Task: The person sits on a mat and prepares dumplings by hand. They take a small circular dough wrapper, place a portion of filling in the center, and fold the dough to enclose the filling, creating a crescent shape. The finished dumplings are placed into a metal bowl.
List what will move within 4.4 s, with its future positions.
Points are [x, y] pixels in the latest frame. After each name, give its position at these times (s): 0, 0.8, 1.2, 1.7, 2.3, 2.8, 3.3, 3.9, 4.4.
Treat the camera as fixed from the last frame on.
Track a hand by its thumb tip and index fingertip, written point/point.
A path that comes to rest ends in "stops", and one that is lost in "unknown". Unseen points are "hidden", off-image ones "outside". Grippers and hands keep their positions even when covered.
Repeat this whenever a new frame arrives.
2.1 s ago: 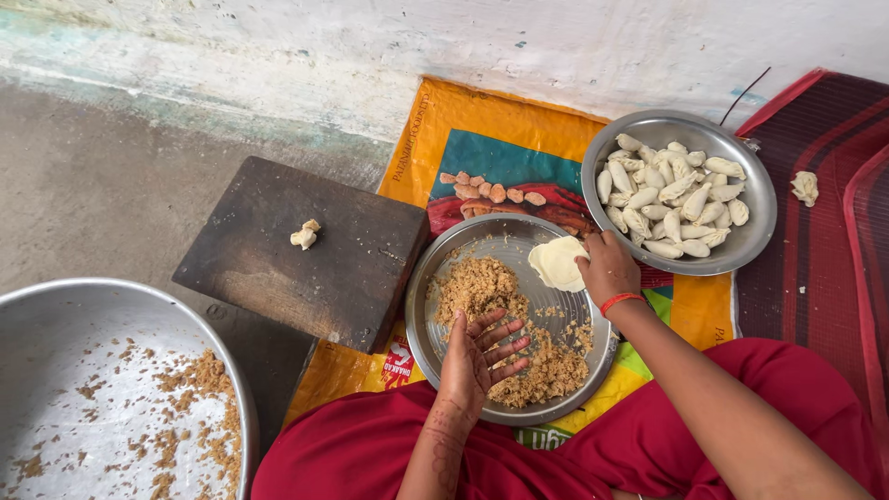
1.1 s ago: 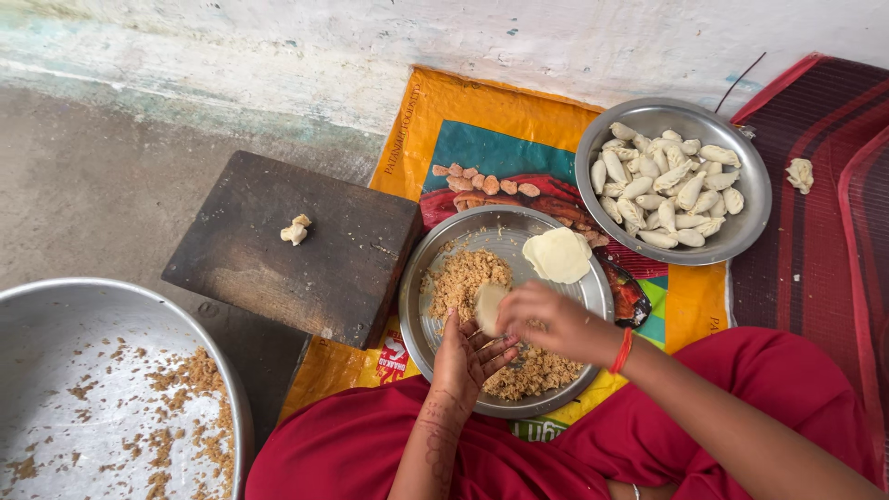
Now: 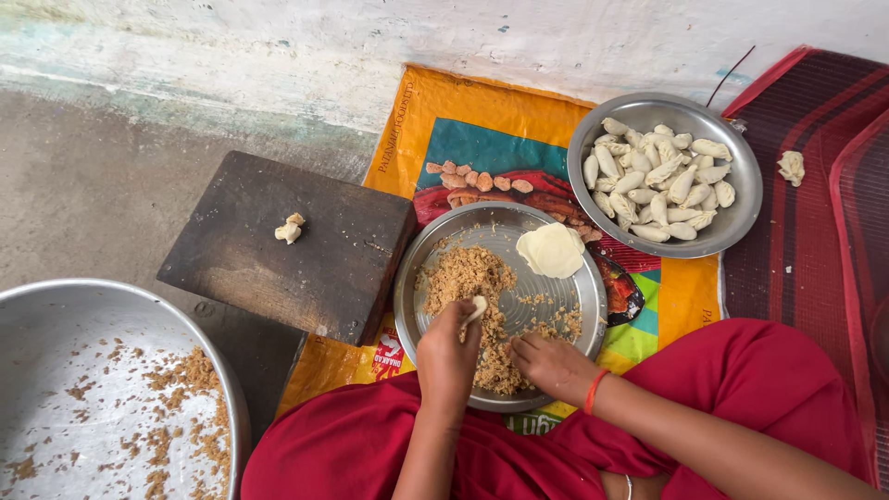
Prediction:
round white dough wrapper: [474, 311] [483, 330] [477, 332] [482, 333] [489, 341] [492, 332] stops
portion of brown crumbly filling: [515, 356] [519, 327] [514, 337] [515, 326] [492, 339] [493, 335] stops
left hand: [476, 316]/[466, 306] [465, 314]/[477, 313] [459, 315]/[472, 314] [463, 317]/[475, 317] [475, 311]/[498, 315] [486, 322]/[500, 317] [478, 311]/[499, 308] stops
right hand: [523, 362]/[509, 344] [527, 332]/[518, 322] [525, 342]/[516, 323] [527, 330]/[522, 323] [505, 340]/[494, 324] [510, 334]/[502, 323] [529, 323]/[526, 314] [497, 344]/[495, 327] [502, 318]/[496, 312]

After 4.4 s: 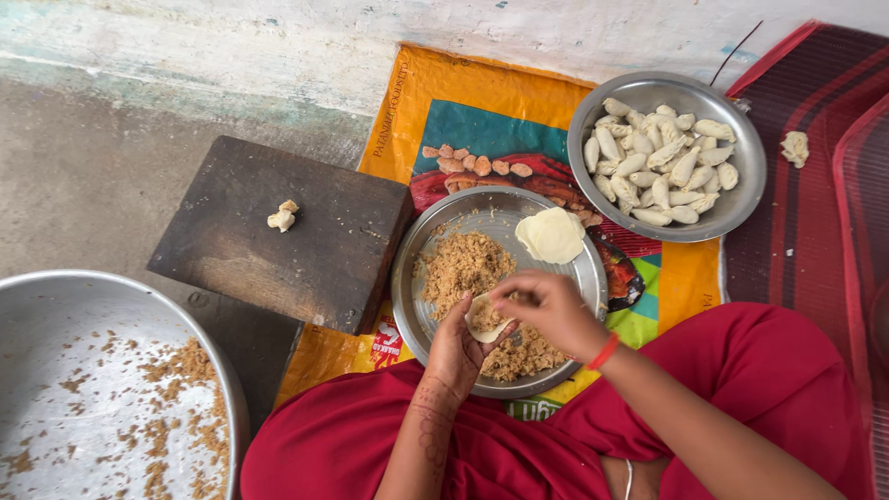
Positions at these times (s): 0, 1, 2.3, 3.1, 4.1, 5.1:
round white dough wrapper: [488, 318] [494, 319] [504, 333] [501, 330] [503, 331] [507, 337]
portion of brown crumbly filling: [486, 318] [494, 314] [501, 330] hidden hidden hidden
left hand: [464, 297]/[494, 295] [502, 311]/[506, 308] [516, 329]/[520, 314] [506, 324]/[514, 309] [508, 324]/[519, 306] [516, 331]/[530, 327]
right hand: [500, 307]/[494, 300] [521, 311]/[518, 307] [525, 323]/[528, 316] [518, 329]/[521, 316] [524, 329]/[525, 321] [525, 336]/[524, 325]

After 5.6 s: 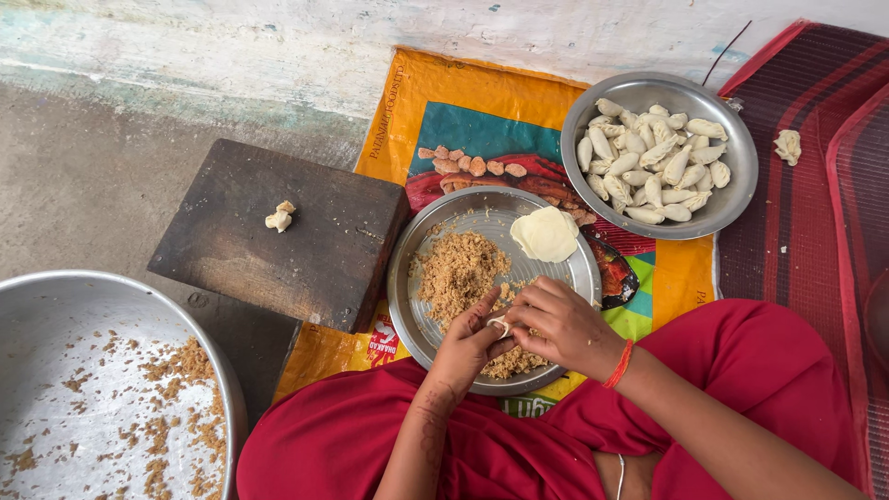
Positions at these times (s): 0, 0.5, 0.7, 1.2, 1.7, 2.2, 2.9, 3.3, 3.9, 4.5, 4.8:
round white dough wrapper: [499, 328] [506, 338] [502, 334] [501, 333] [505, 339] [478, 316] [481, 320] [473, 318] [453, 319] [612, 114] [612, 114]
left hand: [500, 325]/[498, 289] [506, 341]/[497, 289] [501, 330]/[493, 288] [496, 329]/[493, 294] [499, 337]/[488, 293] [452, 288]/[492, 306] [461, 295]/[487, 315] [448, 292]/[482, 308] [427, 287]/[479, 262] [399, 293]/[456, 272] [400, 291]/[456, 273]
right hand: [516, 335]/[514, 321] [516, 340]/[516, 332] [516, 337]/[509, 325] [514, 343]/[511, 327] [515, 344]/[508, 325] [488, 312]/[485, 303] [490, 322]/[490, 307] [489, 311]/[478, 302] [458, 343]/[470, 313] [580, 193]/[578, 187] [555, 240]/[527, 230]

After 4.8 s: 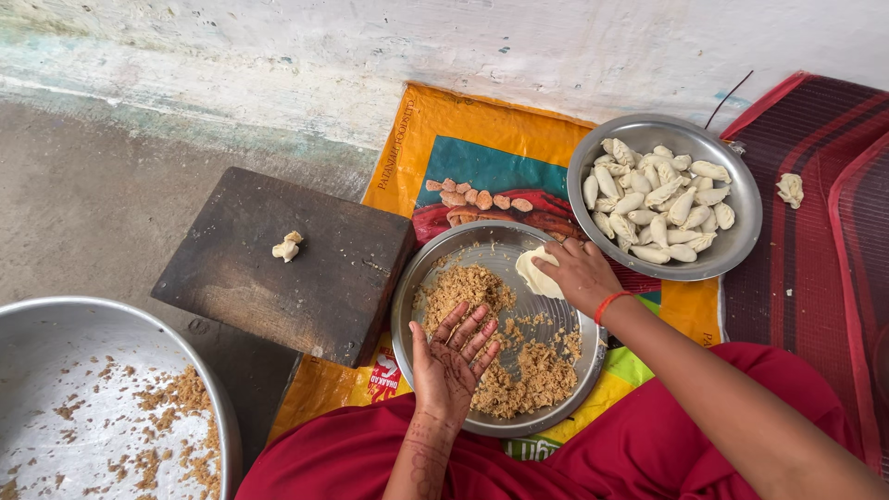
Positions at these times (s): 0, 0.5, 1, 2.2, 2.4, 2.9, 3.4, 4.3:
round white dough wrapper: [543, 271] [543, 271] [546, 270] [476, 347] [477, 346] [498, 347] [484, 356] [494, 360]
portion of brown crumbly filling: hidden hidden hidden hidden hidden [522, 375] [532, 345] [493, 362]
left hand: [410, 321]/[466, 303] [413, 319]/[470, 305] [413, 319]/[469, 305] [474, 335]/[471, 328] [453, 329]/[464, 322] [489, 341]/[485, 323] [461, 335]/[473, 329] [483, 342]/[501, 342]
right hand: [565, 272]/[537, 261] [555, 271]/[539, 261] [563, 270]/[554, 271] [539, 396]/[516, 366] [534, 388]/[520, 374] [536, 390]/[522, 372] [533, 354]/[523, 335] [510, 368]/[499, 356]

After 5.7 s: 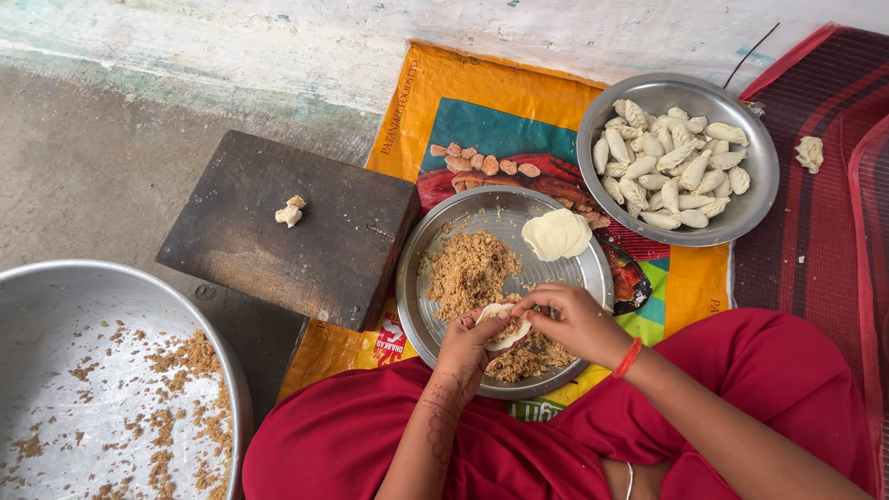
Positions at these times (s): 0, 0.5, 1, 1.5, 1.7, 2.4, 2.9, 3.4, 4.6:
left hand: [503, 313]/[513, 308] [494, 314]/[506, 310] [483, 303]/[508, 306] [506, 313]/[517, 303] [508, 315]/[519, 304] [520, 323]/[521, 312] [518, 326]/[525, 313] stops

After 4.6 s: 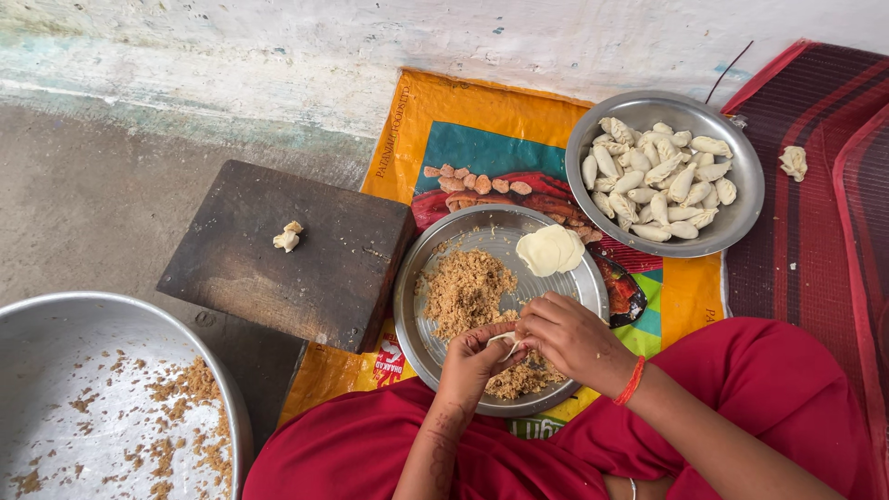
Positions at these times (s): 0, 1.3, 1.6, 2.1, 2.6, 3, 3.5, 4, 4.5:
round white dough wrapper: [503, 344] [512, 339] [510, 346] [509, 349] [503, 346] [511, 323] [521, 298] [529, 276] [660, 140]
left hand: [507, 339]/[520, 327] [513, 351]/[519, 315] [504, 345]/[503, 305] [512, 357]/[522, 317] [494, 334]/[508, 310] [473, 308]/[520, 319] [460, 305]/[517, 315] [436, 307]/[485, 308] [460, 305]/[484, 300]
right hand: [527, 345]/[523, 333] [524, 352]/[520, 337] [527, 355]/[524, 338] [523, 359]/[518, 343] [519, 364]/[514, 346] [513, 365]/[511, 346] [508, 363]/[504, 345] [549, 288]/[539, 274] [532, 256]/[544, 246]

